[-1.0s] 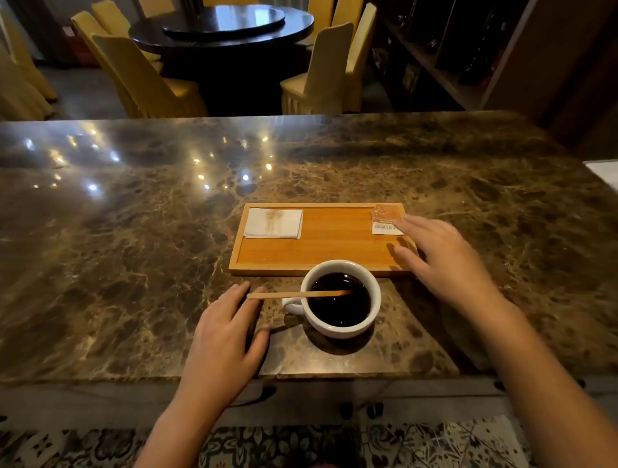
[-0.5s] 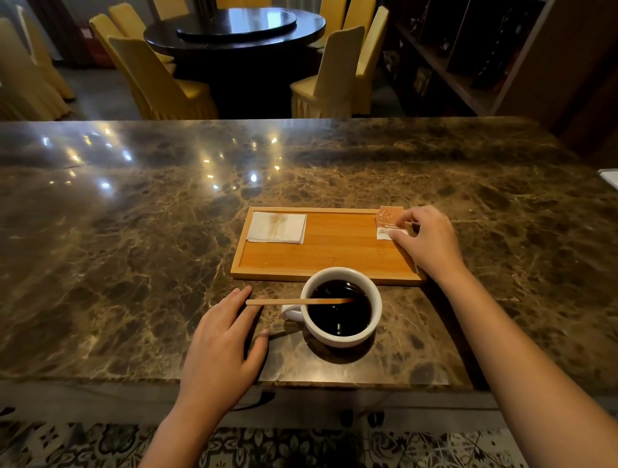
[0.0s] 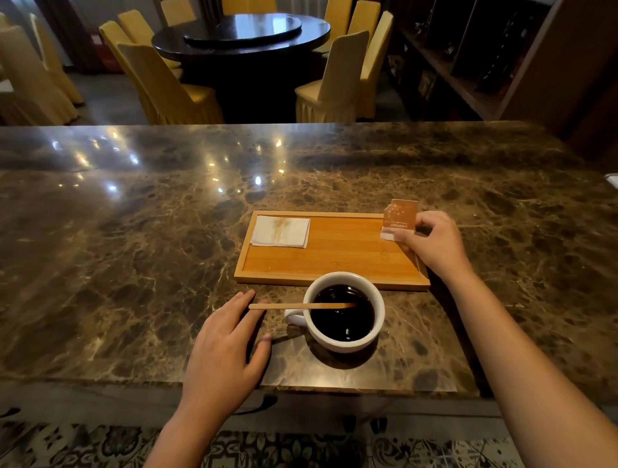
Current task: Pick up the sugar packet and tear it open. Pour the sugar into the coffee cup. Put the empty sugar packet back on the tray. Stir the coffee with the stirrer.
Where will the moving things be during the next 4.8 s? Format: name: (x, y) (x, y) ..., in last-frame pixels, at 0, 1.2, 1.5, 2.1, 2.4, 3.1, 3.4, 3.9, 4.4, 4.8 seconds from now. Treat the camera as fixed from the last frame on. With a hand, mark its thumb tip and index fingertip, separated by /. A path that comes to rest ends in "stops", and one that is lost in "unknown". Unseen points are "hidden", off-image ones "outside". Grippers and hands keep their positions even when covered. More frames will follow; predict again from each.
orange and white sugar packet: (399, 219) (354, 265) (351, 265) (364, 250) (393, 231) (398, 224) (391, 231) (393, 227) (389, 234) (389, 234)
wooden coffee stirrer: (302, 306) (302, 306) (302, 306) (302, 306) (302, 306) (302, 306) (302, 306) (302, 306) (273, 304) (326, 300)
right hand: (394, 231)/(403, 226) (373, 256)/(371, 255) (368, 255)/(368, 255) (382, 245)/(381, 248) (398, 247)/(400, 238) (413, 227)/(415, 234) (400, 230)/(401, 215) (388, 231)/(385, 218) (282, 325)/(283, 305) (307, 290)/(300, 285)

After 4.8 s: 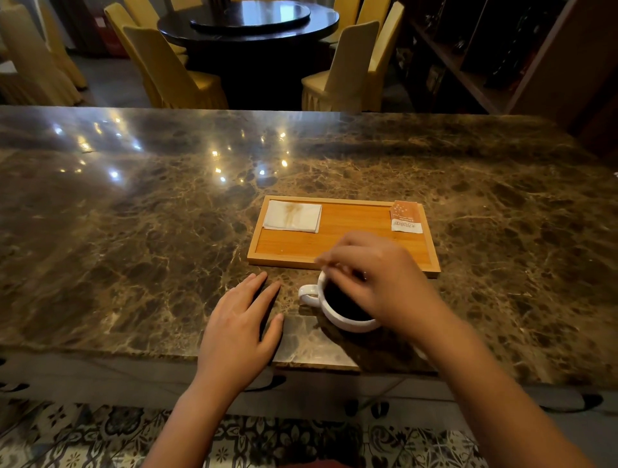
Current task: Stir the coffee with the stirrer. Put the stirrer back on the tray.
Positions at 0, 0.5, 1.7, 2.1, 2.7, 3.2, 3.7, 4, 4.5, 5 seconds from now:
wooden coffee stirrer: (340, 282) (409, 278) (396, 279) (372, 290) (392, 300) (399, 273) (407, 281) (425, 261) (428, 221) (300, 199)
right hand: (324, 269)/(316, 265) (407, 276)/(398, 268) (403, 273)/(392, 271) (386, 281)/(373, 273) (394, 291)/(382, 287) (409, 265)/(401, 258) (424, 264)/(414, 255) (445, 242)/(435, 238) (449, 193)/(435, 191) (306, 180)/(299, 172)

